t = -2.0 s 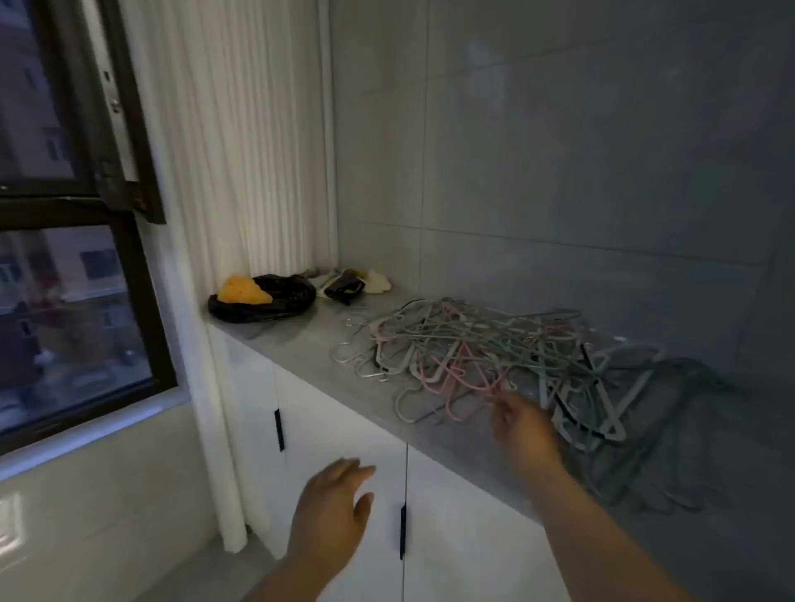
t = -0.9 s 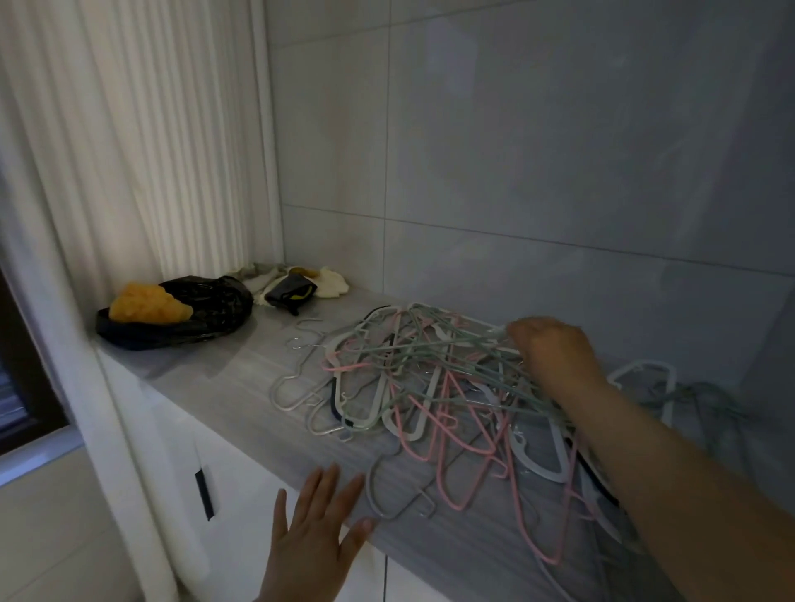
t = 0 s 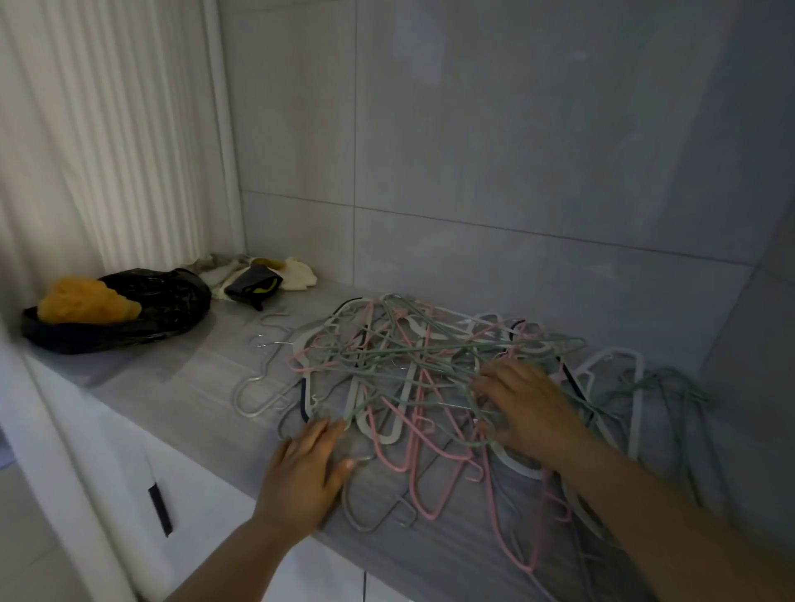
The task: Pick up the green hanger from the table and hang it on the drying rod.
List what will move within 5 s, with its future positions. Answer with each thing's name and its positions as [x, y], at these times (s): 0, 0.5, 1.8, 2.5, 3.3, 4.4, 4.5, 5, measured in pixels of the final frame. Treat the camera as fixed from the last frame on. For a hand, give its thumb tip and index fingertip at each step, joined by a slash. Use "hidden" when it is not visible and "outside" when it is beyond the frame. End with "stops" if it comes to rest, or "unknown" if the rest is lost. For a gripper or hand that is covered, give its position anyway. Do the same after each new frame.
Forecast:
green wire hanger: [453, 354] [437, 351] [410, 310] [412, 294] [361, 274] hidden hidden hidden
left hand: [359, 473]/[344, 400] [347, 434]/[343, 462] [362, 341]/[361, 318] [345, 350]/[339, 357] [337, 302]/[333, 296] unknown
right hand: [489, 450]/[477, 399] [521, 368]/[510, 356] [466, 320]/[486, 335] [485, 310]/[483, 319] [437, 291]/[435, 298] unknown

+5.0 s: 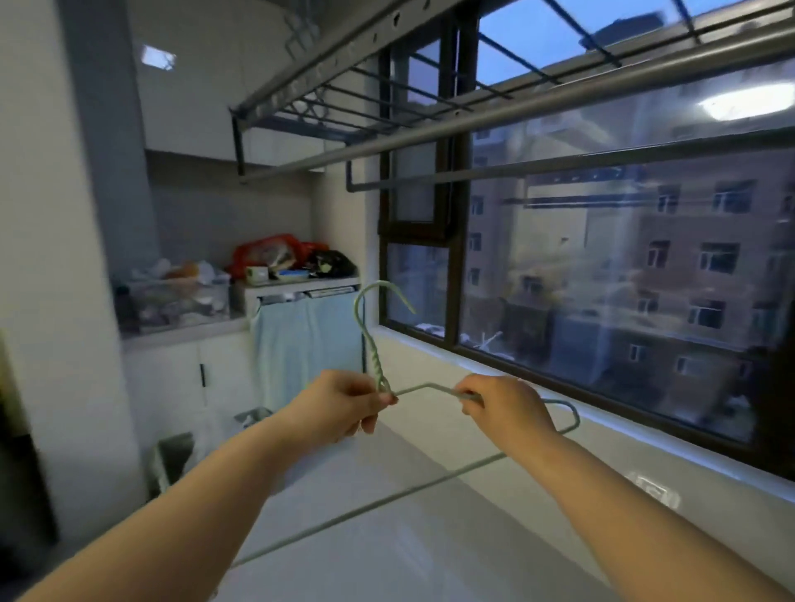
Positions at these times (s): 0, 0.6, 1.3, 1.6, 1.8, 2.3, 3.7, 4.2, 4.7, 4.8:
green wire hanger: [391, 441] [242, 305] [199, 227] [216, 216] [225, 215] [233, 221] [218, 218] hidden hidden hidden
left hand: [389, 393]/[387, 415] [216, 281]/[220, 283] [188, 209]/[193, 216] [209, 197]/[210, 206] [217, 198]/[220, 204] [227, 209]/[229, 212] [277, 256]/[273, 255] [386, 320]/[375, 330] outside outside
right hand: [461, 391]/[447, 390] [283, 286]/[281, 281] [265, 199]/[260, 191] [265, 176]/[264, 165] [267, 175]/[266, 165] [267, 175]/[264, 165] [317, 267]/[317, 260] [460, 357]/[471, 359] unknown

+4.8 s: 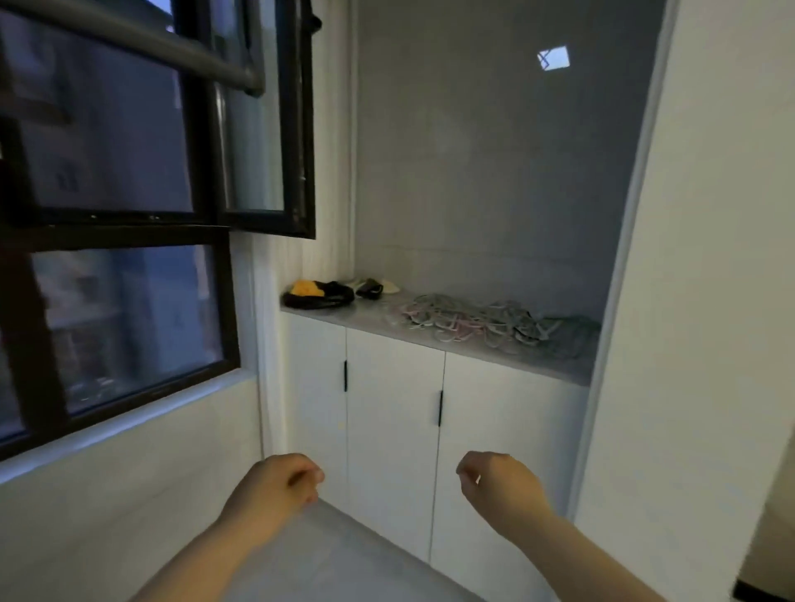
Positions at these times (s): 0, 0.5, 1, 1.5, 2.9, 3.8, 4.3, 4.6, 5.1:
green wire hanger: hidden hidden hidden [468, 309] [471, 307] [453, 307] [444, 303] [432, 296] [396, 284]
left hand: [315, 473]/[323, 490] [422, 366]/[428, 371] [426, 337]/[428, 341] [429, 310]/[428, 308] [465, 304]/[467, 305] [426, 318]/[423, 325] [411, 320]/[403, 314] [401, 303]/[404, 306] [352, 276]/[364, 274]
right hand: [462, 463]/[454, 465] [504, 384]/[500, 382] [488, 327]/[489, 314] [483, 334]/[485, 340] [490, 324]/[490, 325] [496, 336]/[497, 329] [478, 337]/[480, 325] [467, 337]/[470, 325] [415, 326]/[415, 325]

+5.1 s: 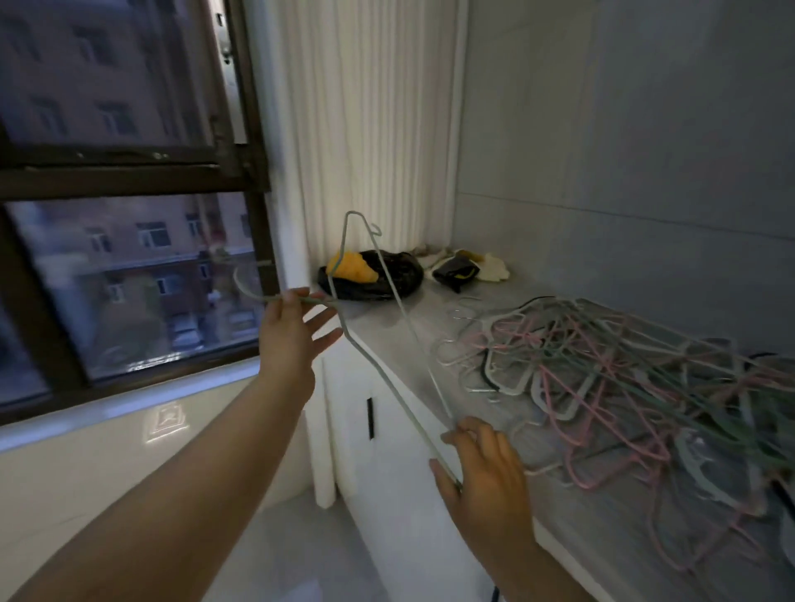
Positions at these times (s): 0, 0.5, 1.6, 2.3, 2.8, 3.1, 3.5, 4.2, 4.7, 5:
green wire hanger: [379, 333] outside hidden hidden hidden hidden hidden hidden hidden hidden
left hand: [289, 291]/[313, 291] outside unknown
right hand: [427, 449]/[438, 439] outside unknown

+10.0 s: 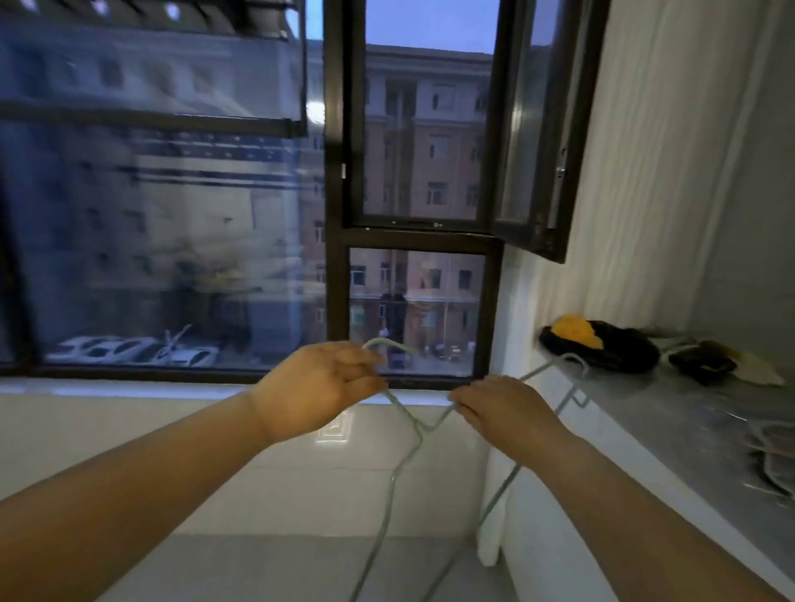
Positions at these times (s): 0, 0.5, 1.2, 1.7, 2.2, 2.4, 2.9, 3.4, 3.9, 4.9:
green wire hanger: [453, 478] outside outside hidden hidden outside outside outside outside hidden
left hand: [339, 426]/[374, 402] outside unknown
right hand: [450, 394]/[442, 388] outside outside outside outside outside outside outside outside outside

